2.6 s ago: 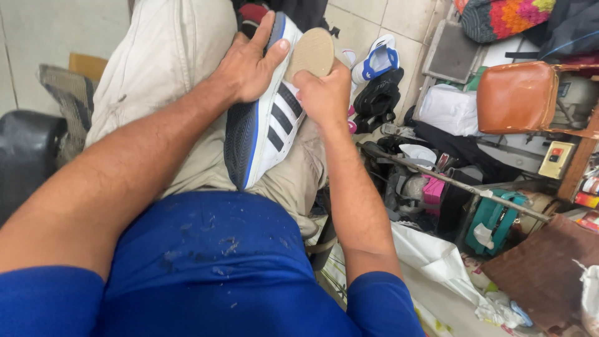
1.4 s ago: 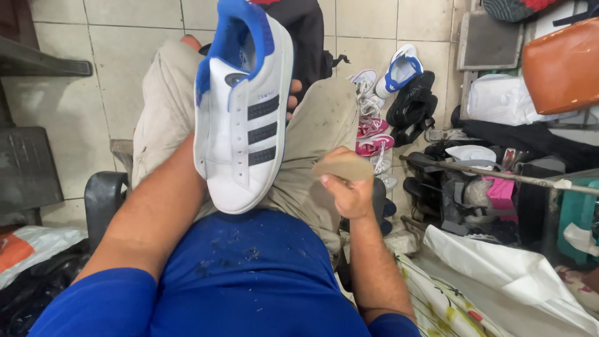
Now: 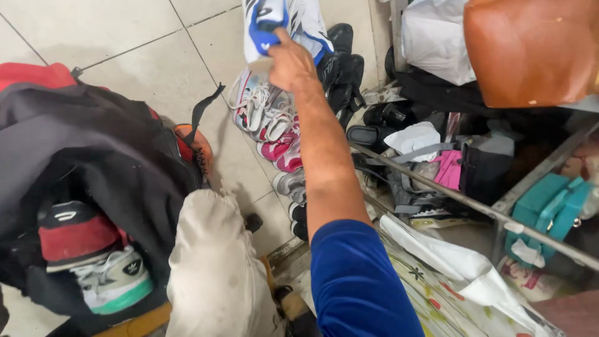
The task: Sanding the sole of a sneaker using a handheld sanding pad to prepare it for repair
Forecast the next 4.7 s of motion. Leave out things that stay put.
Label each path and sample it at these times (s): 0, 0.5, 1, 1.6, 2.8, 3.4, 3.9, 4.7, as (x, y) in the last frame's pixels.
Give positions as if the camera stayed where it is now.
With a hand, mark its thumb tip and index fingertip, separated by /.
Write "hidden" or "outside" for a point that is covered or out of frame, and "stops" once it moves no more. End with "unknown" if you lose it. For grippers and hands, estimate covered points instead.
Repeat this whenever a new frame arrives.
tan oval sanding pad: (261, 65) (302, 64) (339, 228) outside outside outside outside outside
white and blue striped sneaker: (265, 26) outside stops
white and blue striped sneaker: (310, 28) (310, 40) (280, 133) (143, 314) (157, 281) stops
right hand: (278, 77)/(268, 60) (304, 80)/(307, 74) (315, 244)/(315, 223) outside outside outside outside outside

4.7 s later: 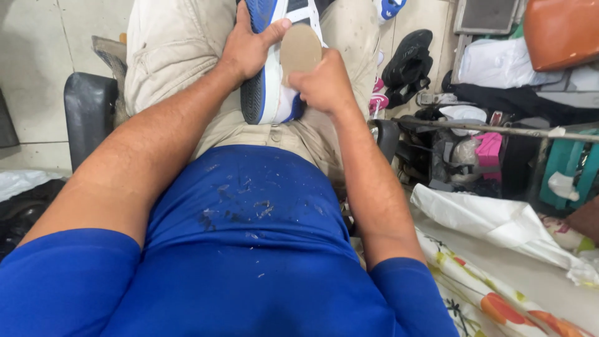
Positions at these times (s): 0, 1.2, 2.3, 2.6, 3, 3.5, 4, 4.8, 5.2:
tan oval sanding pad: (300, 51) (317, 62) (312, 71) (321, 88) (317, 85) (306, 65) (312, 109) (318, 80) (318, 98)
white and blue striped sneaker: (275, 61) (285, 57) (281, 62) (289, 63) (288, 62) (281, 57) (286, 58) (286, 62) (290, 56)
right hand: (292, 70)/(296, 65) (302, 82)/(307, 79) (298, 87)/(302, 88) (302, 99)/(308, 98) (298, 96)/(305, 95) (291, 87)/(297, 75) (295, 115)/(303, 107) (298, 97)/(302, 94) (296, 105)/(302, 101)

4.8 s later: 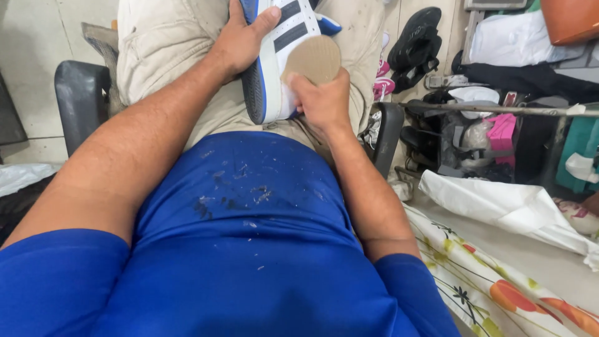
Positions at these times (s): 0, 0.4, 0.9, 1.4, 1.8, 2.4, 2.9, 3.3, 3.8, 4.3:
tan oval sanding pad: (313, 63) (313, 82) (307, 63) (307, 86) (321, 80) (312, 91) (311, 76) (311, 88) (315, 93) (308, 55)
left hand: (275, 7)/(250, 0) (275, 7)/outside (276, 8)/outside (269, 1)/outside (264, 13)/(248, 23) (265, 22)/(248, 25) (270, 24)/(243, 20) (269, 25)/(228, 19) (269, 24)/(238, 20) (271, 23)/(245, 21)
right hand: (292, 81)/(296, 78) (290, 89)/(297, 86) (290, 79)/(296, 73) (289, 91)/(297, 81) (296, 90)/(301, 98) (291, 110)/(297, 100) (293, 95)/(297, 94) (294, 104)/(296, 92) (299, 107)/(303, 108) (291, 88)/(298, 75)

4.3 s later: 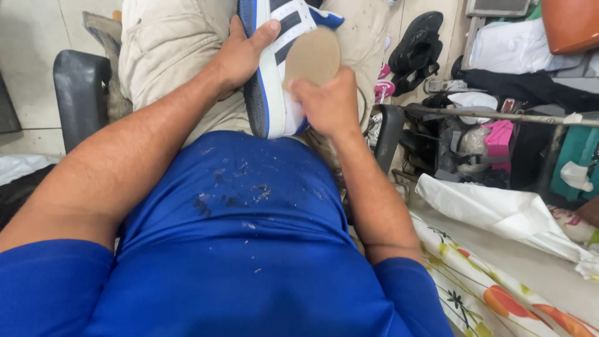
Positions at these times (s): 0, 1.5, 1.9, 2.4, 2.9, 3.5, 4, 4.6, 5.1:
tan oval sanding pad: (312, 59) (319, 111) (314, 116) (320, 89) (327, 79) (298, 18) outside outside outside
white and blue striped sneaker: (276, 56) (286, 63) (284, 63) (283, 63) (230, 64) (215, 40) outside outside outside
left hand: (276, 27)/(250, 24) (275, 25)/(243, 20) (272, 25)/(246, 22) (273, 26)/(247, 24) outside/(256, 46) (208, 102)/(151, 1) outside outside outside
right hand: (294, 91)/(301, 78) (297, 117)/(300, 123) (296, 130)/(300, 131) (297, 117)/(301, 115) (286, 86)/(291, 75) (275, 27)/(274, 27) outside outside outside

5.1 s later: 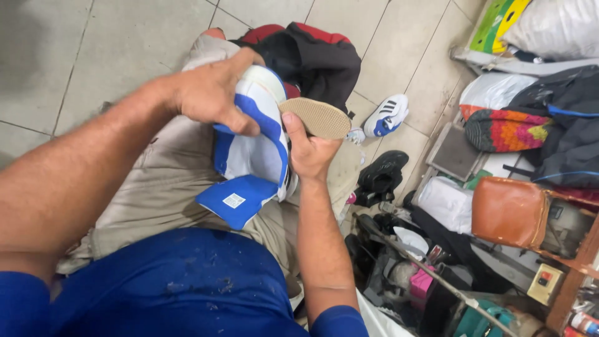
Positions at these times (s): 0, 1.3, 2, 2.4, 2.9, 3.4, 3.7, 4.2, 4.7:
tan oval sanding pad: (316, 118) (301, 75) (304, 75) (295, 73) (300, 76) (286, 82) (292, 77) (307, 80) (282, 61)
left hand: (253, 130)/(259, 71) (260, 144)/(269, 78) (258, 142)/(272, 77) (257, 140)/(269, 75) (257, 141)/(268, 77) (258, 140)/(269, 76) (259, 138)/(269, 79) (255, 138)/(266, 78) (255, 136)/(262, 81)
right hand: (289, 111)/(293, 107) (273, 78)/(279, 73) (275, 80)/(285, 81) (272, 81)/(286, 84) (277, 81)/(281, 73) (263, 78)/(271, 85) (271, 80)/(277, 82) (280, 86)/(287, 81) (271, 76)/(272, 62)

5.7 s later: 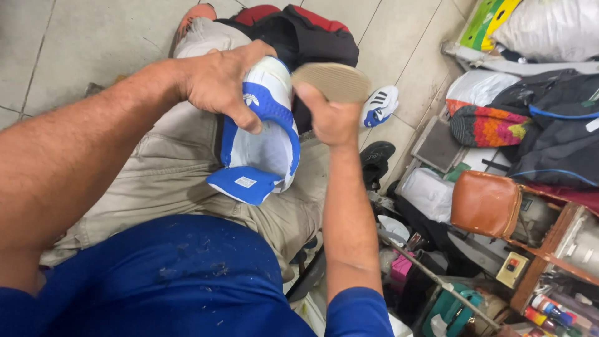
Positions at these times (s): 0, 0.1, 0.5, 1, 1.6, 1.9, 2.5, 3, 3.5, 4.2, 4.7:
tan oval sanding pad: (330, 82) (321, 90) (316, 78) (329, 81) (309, 139) (359, 185) (320, 210) (337, 238) (277, 222) (278, 225) (275, 229)
white and blue striped sneaker: (262, 129) (263, 124) (260, 128) (261, 130) (251, 131) (261, 168) (249, 201) (270, 173) (272, 169) stops
left hand: (254, 131)/(269, 64) (254, 130)/(269, 60) (255, 132)/(271, 64) (255, 133)/(271, 61) (228, 136)/(257, 63) (249, 192)/(251, 104) (272, 184)/(251, 169) (264, 166)/(271, 136) (257, 166)/(267, 147) stops
right hand: (296, 90)/(302, 83) (295, 92)/(298, 84) (300, 88)/(301, 82) (301, 88)/(307, 76) (288, 137)/(295, 138) (328, 183)/(328, 183) (301, 209)/(301, 207) (305, 232)/(306, 227) (259, 221)/(265, 218) (261, 224)/(261, 228) (259, 227)/(255, 241)

